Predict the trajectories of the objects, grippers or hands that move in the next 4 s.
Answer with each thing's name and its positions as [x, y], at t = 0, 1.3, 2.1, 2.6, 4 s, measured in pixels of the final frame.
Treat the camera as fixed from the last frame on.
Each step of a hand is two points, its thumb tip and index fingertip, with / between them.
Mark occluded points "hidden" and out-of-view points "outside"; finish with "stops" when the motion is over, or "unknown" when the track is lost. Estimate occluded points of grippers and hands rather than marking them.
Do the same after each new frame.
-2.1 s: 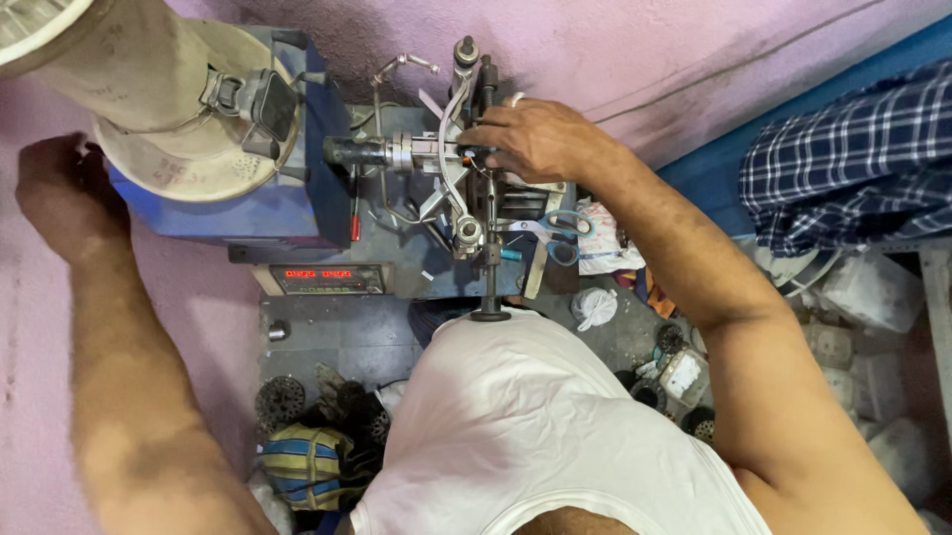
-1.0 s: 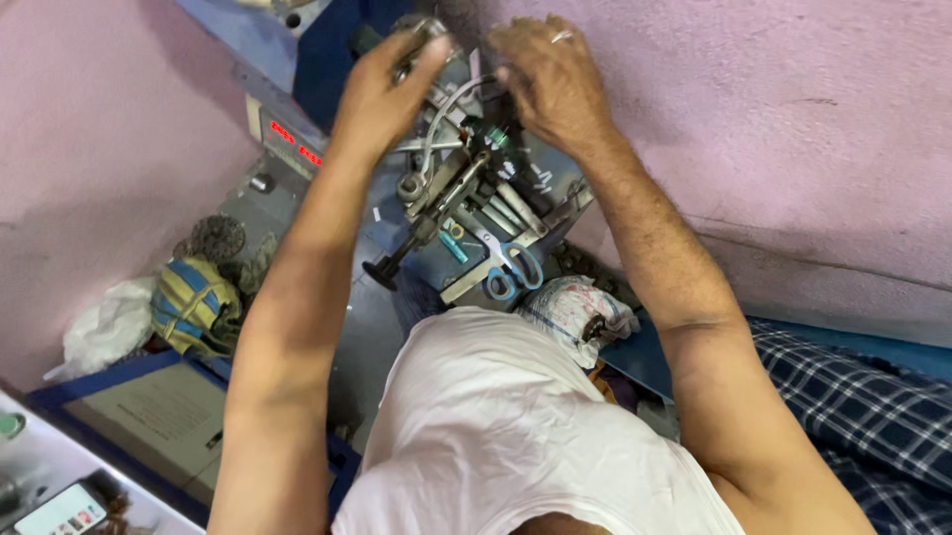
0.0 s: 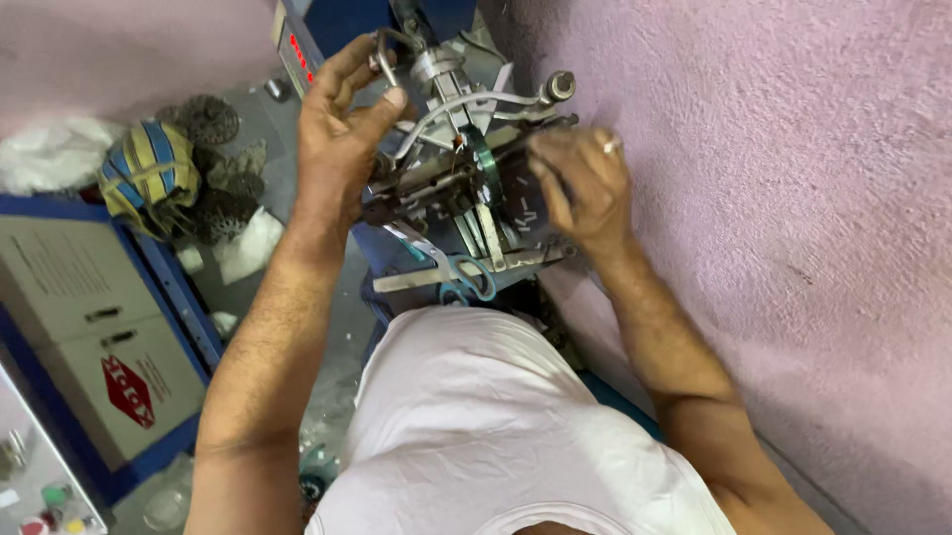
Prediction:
blue-handled scissors: [446, 267] [303, 321] outside hidden hidden
metal spindle with black knob: [394, 196] [394, 196] [394, 196] [394, 196] [368, 203]
flat metal lever: [431, 276] [431, 276] [431, 276] [431, 276] [457, 264]
left hand: [398, 97]/[368, 41] [294, 357]/[296, 340] [14, 493]/[36, 489] [138, 456]/[78, 455] [496, 208]/[463, 118]
right hand: [532, 151]/[531, 140] [272, 352]/[263, 333] [287, 384]/[275, 360] [414, 275]/[406, 257] [455, 251]/[465, 219]

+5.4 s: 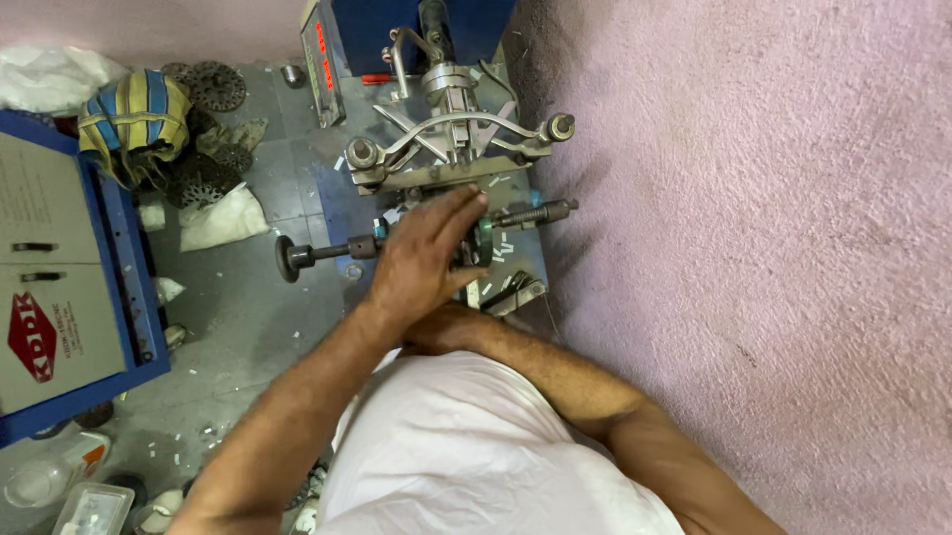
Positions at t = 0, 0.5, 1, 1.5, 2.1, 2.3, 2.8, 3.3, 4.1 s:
green stator with copper winding: [480, 238] [474, 213] [468, 212] [475, 213] [481, 224] [478, 220] [475, 219] [475, 220] [478, 231]
left hand: [483, 273]/[479, 194] [468, 258]/[490, 235] [471, 257]/[489, 242] [473, 263]/[487, 242] [483, 266]/[474, 224] [483, 262]/[470, 218] [482, 257]/[465, 211] [479, 264]/[461, 233] [469, 210]/[467, 178]
right hand: [397, 355]/[391, 338] [501, 282]/[497, 274] [477, 180]/[453, 169] [511, 239]/[504, 219] [503, 237]/[500, 220] [503, 236]/[501, 222] [501, 227]/[501, 217] [519, 219]/[505, 210] [495, 202]/[481, 185]

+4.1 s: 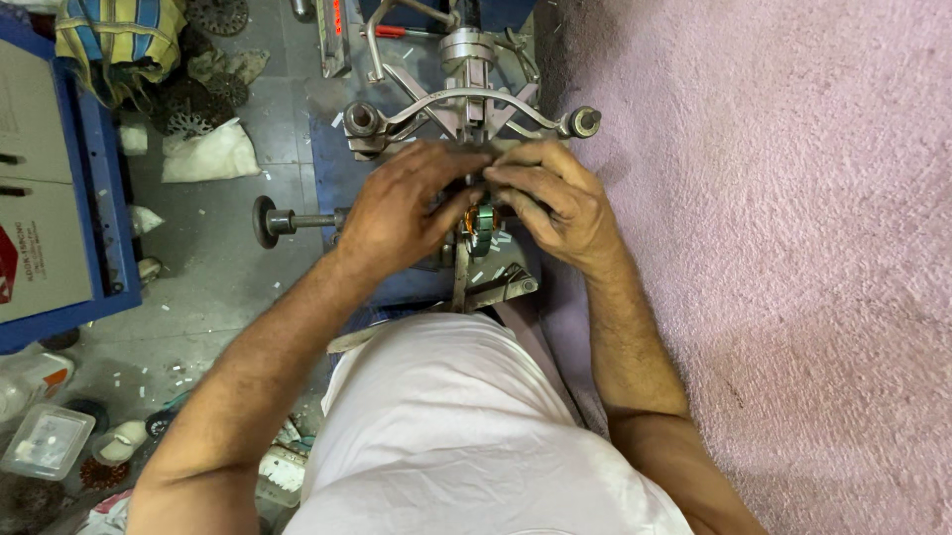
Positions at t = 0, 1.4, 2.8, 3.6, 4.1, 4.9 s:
left hand: [474, 198]/[477, 163] [465, 220]/[466, 150] [437, 207]/[437, 190] [457, 213]/[452, 192] [462, 213]/[453, 194] [466, 188]/[463, 174]
right hand: [503, 194]/[491, 174] [501, 215]/[501, 196] [495, 182]/[495, 162] [457, 134]/[460, 131] [479, 143]/[484, 142] [498, 203]/[506, 194]

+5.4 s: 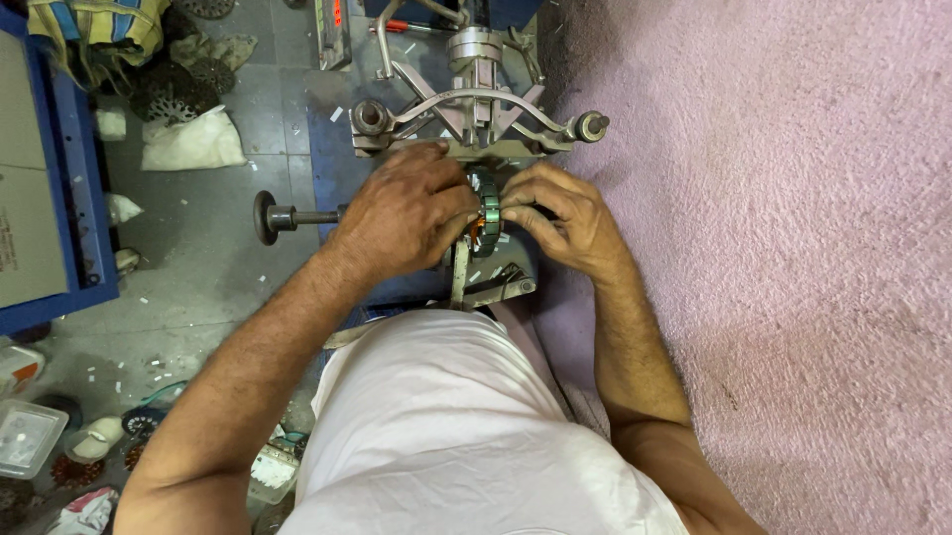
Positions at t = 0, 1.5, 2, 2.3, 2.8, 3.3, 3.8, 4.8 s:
green stator with copper winding: [485, 213] [485, 198] [485, 181] [487, 175] [488, 172] [484, 181] stops
metal spindle with black knob: [339, 217] [347, 198] [343, 185] [344, 178] [365, 195] [359, 183] stops
flat metal lever: [470, 300] [470, 300] [470, 300] [429, 285] [372, 265] [367, 258] [367, 258] [376, 270]
left hand: [469, 218]/[467, 203] [495, 233]/[460, 177] [492, 203]/[458, 157] [477, 208]/[449, 155] [323, 277]/[334, 244] [274, 226]/[243, 152] [276, 203]/[273, 151] [317, 276]/[328, 251]
right hand: [502, 216]/[508, 204] [531, 148]/[520, 88] [529, 149]/[525, 99] [524, 152]/[523, 100] [526, 200]/[535, 191] [508, 192]/[501, 200] [504, 190]/[492, 193] [503, 183]/[488, 188]

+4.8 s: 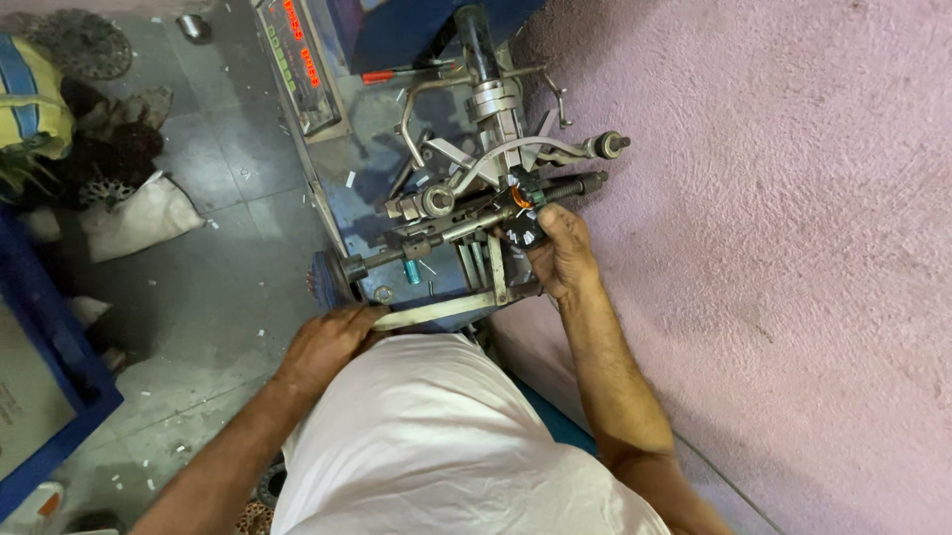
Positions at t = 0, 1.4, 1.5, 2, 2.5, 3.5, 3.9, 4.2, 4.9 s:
flat metal lever: [434, 311] [450, 302] [449, 297] [459, 298] [469, 296] [470, 287] stops
left hand: [381, 333]/[380, 306] [262, 161]/[267, 150] [261, 121]/[266, 111] outside outside [239, 28]/[217, 19] [302, 133]/[291, 118] [300, 122]/[287, 104] outside
right hand: [547, 210]/[525, 212] [467, 302]/[472, 301] [459, 298]/[458, 295] [460, 300]/[439, 293] [460, 291]/[438, 293] [455, 277]/[443, 287] stops

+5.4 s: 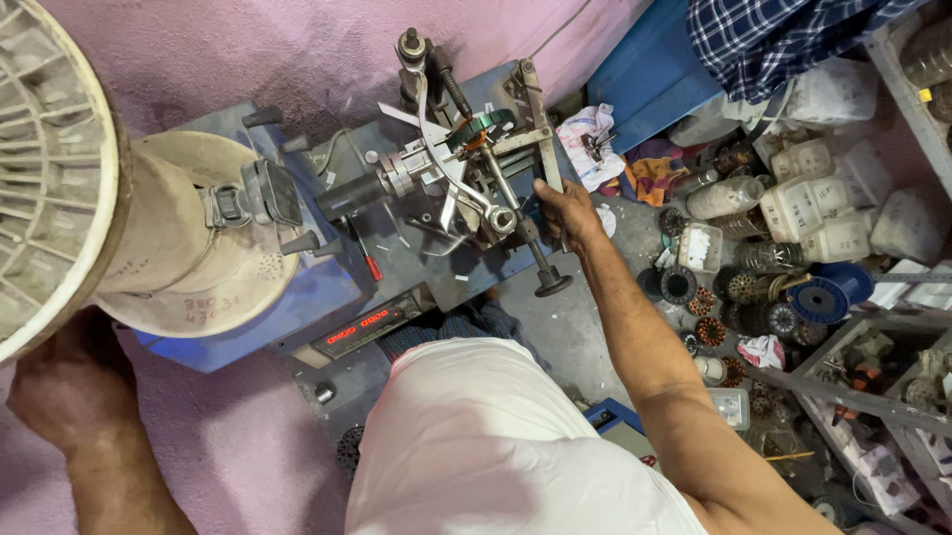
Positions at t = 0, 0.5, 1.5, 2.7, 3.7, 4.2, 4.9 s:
green stator with copper winding: [480, 131] [480, 131] [480, 131] [480, 131] [468, 139] stops
flat metal lever: [547, 163] [549, 164] [548, 163] [551, 171] [547, 184] stops
left hand: [88, 332]/[92, 332] [90, 329]/[90, 321] [90, 330]/[87, 311] [100, 322]/[88, 303] [75, 310]/[83, 284] [76, 309]/[84, 284] [71, 324]/[73, 299]
right hand: [537, 184]/[545, 193] [537, 184]/[545, 192] [536, 183]/[547, 192] [552, 178]/[560, 168] [475, 153]/[449, 145] stops

